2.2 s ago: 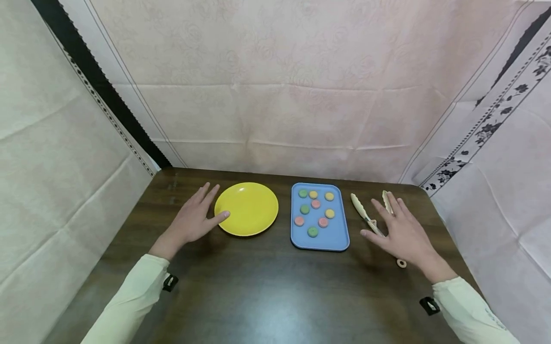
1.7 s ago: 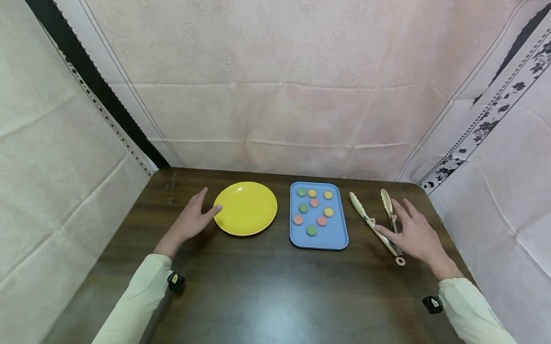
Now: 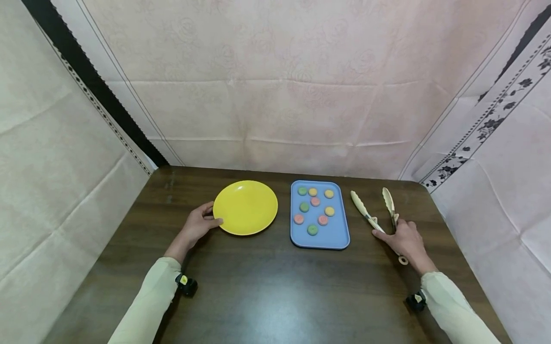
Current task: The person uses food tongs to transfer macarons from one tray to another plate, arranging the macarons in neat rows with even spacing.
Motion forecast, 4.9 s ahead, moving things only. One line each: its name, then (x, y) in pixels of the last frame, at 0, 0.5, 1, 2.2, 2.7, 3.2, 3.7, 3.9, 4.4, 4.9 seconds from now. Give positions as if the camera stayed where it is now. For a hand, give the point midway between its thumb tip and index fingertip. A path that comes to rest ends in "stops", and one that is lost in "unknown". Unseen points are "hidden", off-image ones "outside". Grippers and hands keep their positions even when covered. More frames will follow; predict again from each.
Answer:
cream food tongs: (384, 220) (391, 216) (398, 214) (361, 229) (353, 236) (351, 240) (350, 240) (350, 240) (345, 226) (322, 204)
green macaron: (313, 229) (313, 229) (313, 229) (313, 229) (313, 229) (313, 229) (313, 229) (313, 229) (307, 211) (283, 193)
right hand: (383, 229) (391, 227) (401, 222) (367, 235) (358, 243) (357, 245) (357, 245) (357, 245) (350, 231) (328, 209)

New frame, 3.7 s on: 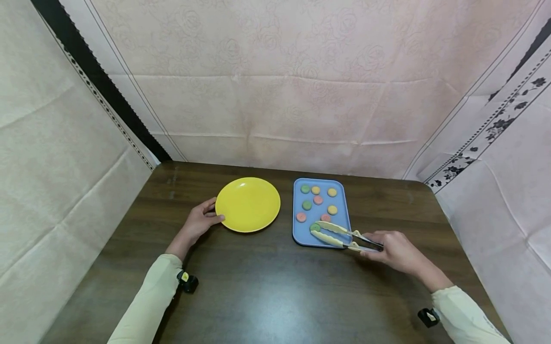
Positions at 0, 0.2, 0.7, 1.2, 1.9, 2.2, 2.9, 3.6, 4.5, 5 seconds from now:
cream food tongs: (353, 240) (353, 240) (349, 225) (326, 203) (290, 192) (277, 193) (264, 196) (285, 192) (357, 214) (363, 232)
green macaron: (315, 227) (315, 228) (310, 209) (286, 190) (257, 182) (244, 185) (238, 191) stops
right hand: (359, 245) (359, 245) (353, 230) (331, 208) (295, 197) (281, 197) (270, 198) (288, 196) (362, 220) (368, 238)

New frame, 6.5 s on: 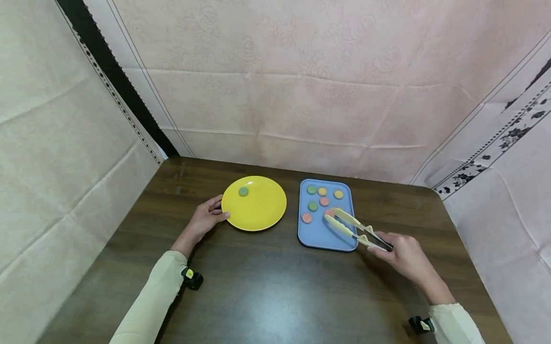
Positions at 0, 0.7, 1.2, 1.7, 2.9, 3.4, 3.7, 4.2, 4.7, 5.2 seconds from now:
cream food tongs: (364, 234) (342, 206) (312, 190) (289, 188) (287, 194) (321, 193) (346, 203) (370, 221) (373, 227) (371, 228)
pink macaron: (329, 214) (306, 187) (275, 175) (257, 177) (255, 191) stops
right hand: (370, 240) (349, 211) (317, 195) (294, 193) (291, 199) (326, 198) (351, 208) (375, 226) (376, 233) (375, 235)

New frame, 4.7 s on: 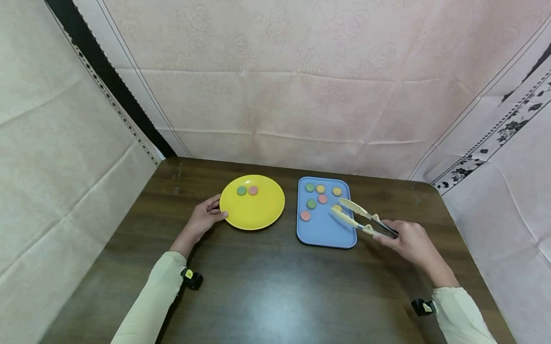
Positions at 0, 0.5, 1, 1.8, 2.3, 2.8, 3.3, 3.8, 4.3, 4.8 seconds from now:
cream food tongs: (371, 224) (370, 225) (369, 224) (358, 212) (336, 196) (310, 189) (296, 194) (291, 197) (317, 194) (346, 211)
yellow macaron: (337, 208) (337, 208) (337, 208) (323, 194) (302, 181) (278, 179) (265, 186) (264, 190) stops
right hand: (375, 229) (374, 231) (374, 231) (363, 217) (342, 202) (315, 195) (300, 198) (295, 201) (321, 198) (351, 218)

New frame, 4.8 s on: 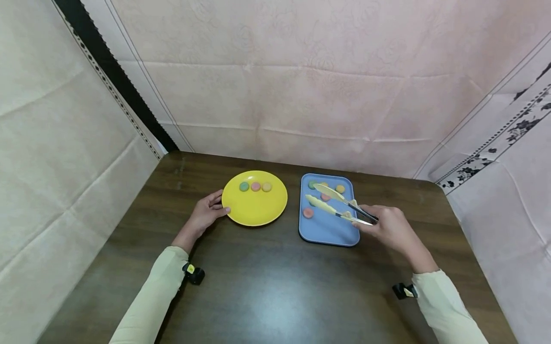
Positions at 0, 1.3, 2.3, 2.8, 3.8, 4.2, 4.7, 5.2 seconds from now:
cream food tongs: (350, 209) (343, 227) (326, 203) (297, 190) (273, 202) (279, 197) (318, 188) (346, 200)
pink macaron: (307, 213) (308, 211) (290, 187) (263, 179) (243, 195) stops
right hand: (354, 216) (349, 234) (331, 209) (303, 196) (278, 205) (284, 201) (322, 194) (351, 206)

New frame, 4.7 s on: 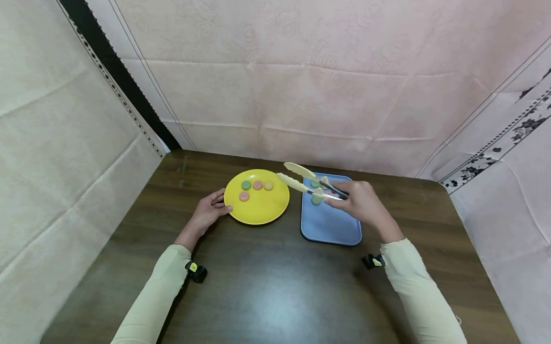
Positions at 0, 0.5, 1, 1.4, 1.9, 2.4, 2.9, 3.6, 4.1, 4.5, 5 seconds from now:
cream food tongs: (320, 186) (348, 199) (350, 212) (349, 215) (348, 216) (348, 216) (348, 209) (323, 191) (297, 194) (290, 201) (291, 202)
green macaron: (316, 201) (316, 201) (316, 201) (316, 201) (317, 199) (317, 198) (315, 189) (287, 176) (263, 183) (258, 191) (258, 195)
right hand: (324, 192) (353, 205) (354, 218) (354, 222) (354, 223) (354, 223) (354, 215) (329, 199) (302, 200) (294, 205) (295, 206)

